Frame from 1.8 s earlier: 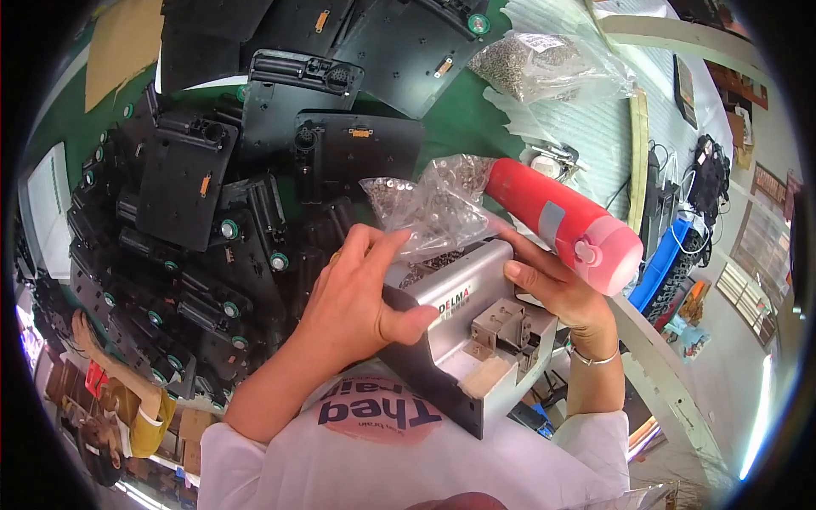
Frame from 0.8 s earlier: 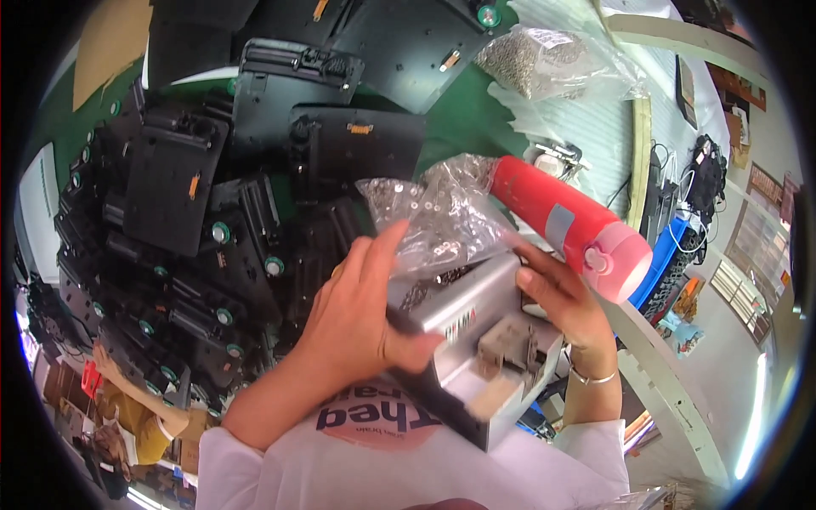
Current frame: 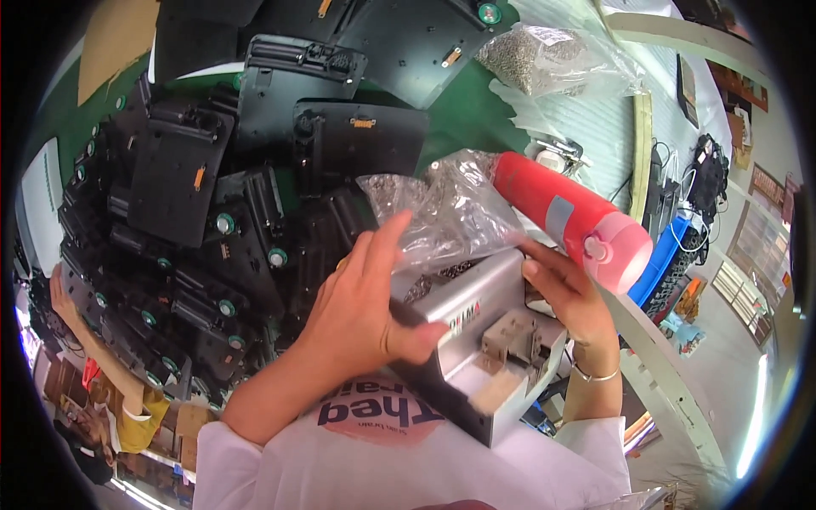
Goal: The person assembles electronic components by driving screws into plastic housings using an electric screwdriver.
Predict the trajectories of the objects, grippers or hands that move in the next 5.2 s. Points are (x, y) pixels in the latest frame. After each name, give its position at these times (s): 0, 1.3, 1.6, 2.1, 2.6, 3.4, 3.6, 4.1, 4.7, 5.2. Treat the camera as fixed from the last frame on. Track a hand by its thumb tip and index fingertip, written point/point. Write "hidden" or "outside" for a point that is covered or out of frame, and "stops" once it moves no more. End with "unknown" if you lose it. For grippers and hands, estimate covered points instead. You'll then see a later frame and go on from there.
silver screw feeder machine: (477, 339) (478, 338) (474, 325) (467, 327) (475, 321) (442, 325) (442, 329) (440, 324) (426, 347) (435, 348)
clear plastic bag of wide-head screws: (444, 214) (450, 211) (450, 198) (450, 205) (454, 196) (458, 216) (455, 230) (472, 209) (460, 224) (453, 238)
left hand: (445, 333)/(400, 217) (445, 327)/(398, 207) (445, 312)/(393, 191) (435, 317)/(382, 194) (438, 313)/(387, 193) (423, 352)/(382, 214) (423, 337)/(388, 204) (419, 225)/(410, 195) (413, 219)/(410, 199) (400, 230)/(395, 200)
right hand: (528, 261)/(518, 239) (523, 272)/(516, 261) (522, 274)/(515, 264) (517, 269)/(511, 256) (523, 253)/(514, 250) (483, 337)/(490, 285) (476, 336)/(490, 284) (477, 342)/(491, 296) (475, 385)/(477, 369) (454, 389)/(458, 383)

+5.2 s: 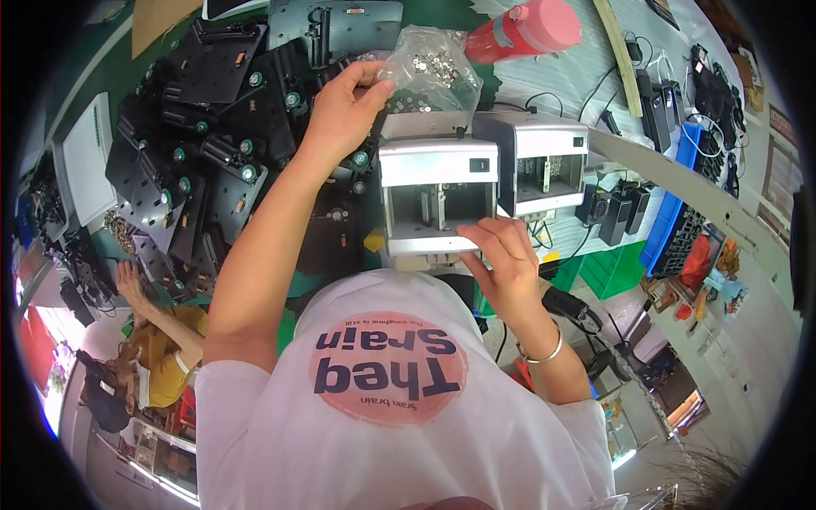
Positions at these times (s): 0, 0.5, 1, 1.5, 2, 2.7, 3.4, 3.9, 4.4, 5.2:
clear plastic bag of wide-head screws: (427, 74) (427, 70) (433, 75) (433, 75) (433, 75) (427, 56) (427, 62) (424, 62) (418, 76) (433, 71)
handful of silver screws: hidden hidden hidden hidden hidden hidden hidden (436, 73) (448, 196) hidden
left hand: (390, 88)/(386, 75) (384, 88)/(371, 63) (408, 202)/(406, 159) (401, 214)/(393, 168) (392, 169)/(373, 123) (384, 84)/(386, 55) (391, 86)/(403, 62) (393, 83)/(384, 52) (387, 145)/(395, 120) (400, 100)/(417, 86)
right hand: (466, 257)/(465, 233) (453, 251)/(458, 231) (462, 254)/(459, 233) (460, 257)/(455, 238) (485, 247)/(468, 230) (405, 65)/(415, 38) (420, 36)/(413, 39) (434, 59)/(429, 68) (441, 176)/(436, 184) (433, 229)/(415, 210)

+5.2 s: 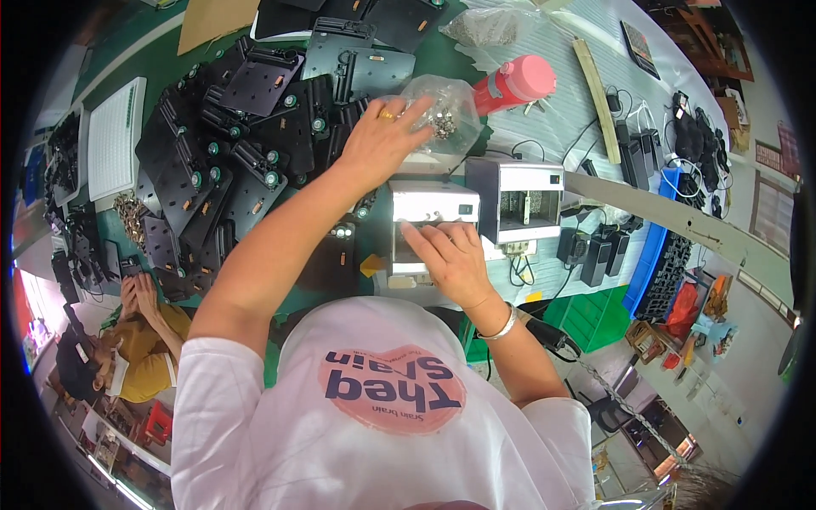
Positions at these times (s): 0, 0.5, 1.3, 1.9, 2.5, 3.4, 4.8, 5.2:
clear plastic bag of wide-head screws: (437, 115) (462, 84) (436, 70) stops
left hand: (408, 138)/(423, 128) (449, 76)/(448, 69) (398, 146)/(407, 144) (423, 158)/(432, 155) (444, 159)/(444, 156) (381, 132)/(382, 131) (372, 156)/(370, 156) (375, 155)/(374, 157)
right hand: (426, 252)/(412, 232) (425, 266)/(408, 245) (423, 286)/(407, 268) (429, 282)/(401, 271) (469, 177)/(450, 169) (404, 147)/(397, 133) (404, 153)/(394, 151) (420, 143)/(407, 142)

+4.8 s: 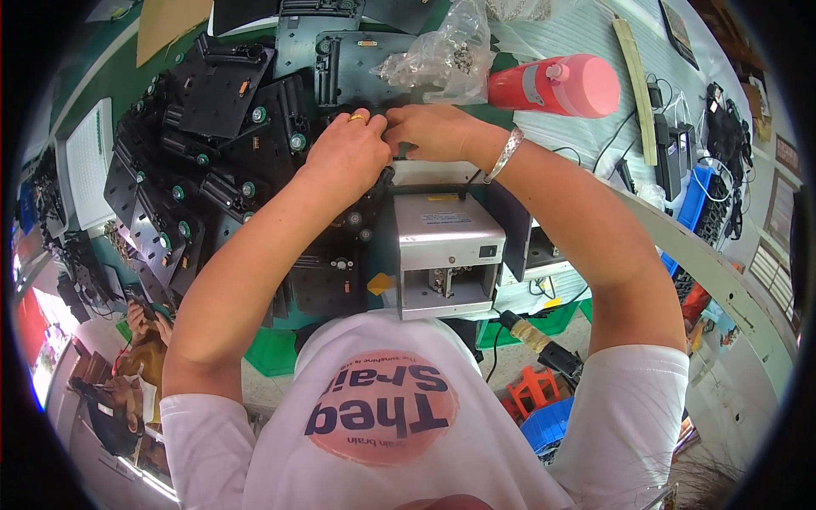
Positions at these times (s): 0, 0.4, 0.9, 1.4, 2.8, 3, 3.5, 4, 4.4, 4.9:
right hand: (411, 153)/(399, 152) (430, 142)/(414, 141) (442, 138)/(424, 135) (439, 138)/(425, 136) (426, 138)/(413, 136) (415, 150)/(401, 147) (405, 154)/(401, 151) (419, 142)/(407, 139) (411, 152)/(398, 151) (415, 152)/(403, 143)

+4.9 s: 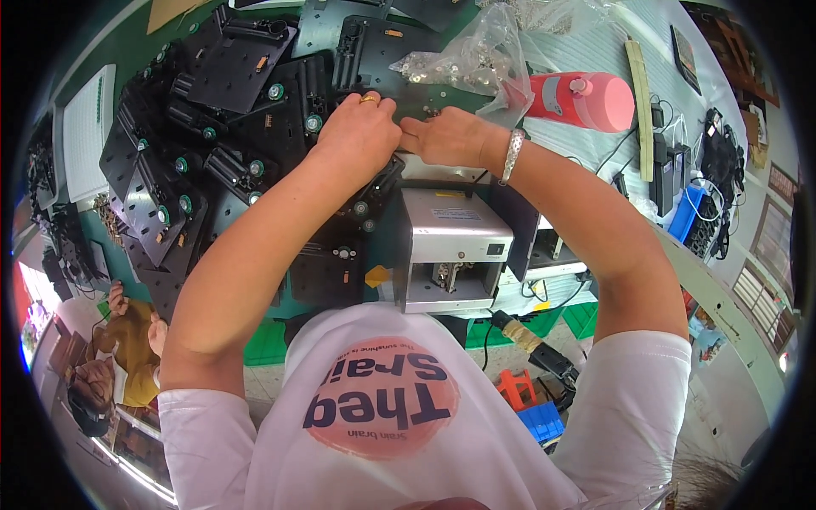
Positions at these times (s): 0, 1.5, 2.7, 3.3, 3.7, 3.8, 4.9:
bunch of small silver screws: hidden (428, 115) hidden (430, 113) (429, 113) (432, 124) (455, 275)
left hand: (380, 141)/(379, 142) (380, 143)/(380, 140) (410, 146)/(430, 134) (434, 138)/(414, 118) (425, 139)/(418, 112) (426, 134)/(423, 111) (442, 329)/(448, 274)
right hand: (424, 147)/(412, 138) (443, 150)/(437, 146) (440, 123)/(430, 111) (465, 127)/(455, 97) (441, 123)/(436, 99) (428, 127)/(428, 111) (478, 286)/(465, 271)

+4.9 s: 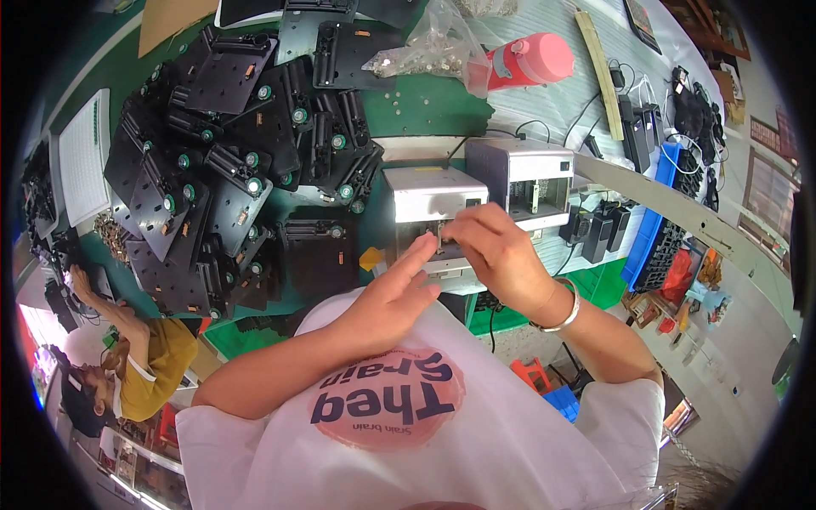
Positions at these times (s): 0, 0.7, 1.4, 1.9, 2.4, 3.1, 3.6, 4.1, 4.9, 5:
few small silver screws: (396, 102) hidden hidden hidden (364, 136) (375, 134) (365, 149) (363, 147) (367, 131) (366, 128)
left hand: (435, 288)/(434, 239) (389, 122)/(400, 92) (403, 110)/(395, 98) (393, 99)/(400, 91) (359, 117)/(371, 113) (368, 119)/(383, 115) (359, 136)/(375, 130) (356, 135)/(374, 128) (363, 116)/(378, 111) (360, 114)/(376, 108)
right hand: (464, 246)/(448, 230) (427, 124)/(428, 102) (395, 107)/(395, 100) (412, 90)/(409, 90) (411, 125)/(406, 118) (404, 104)/(412, 89) (403, 110)/(402, 99) (401, 111)/(403, 96) (390, 111)/(389, 105) (388, 110)/(385, 107)

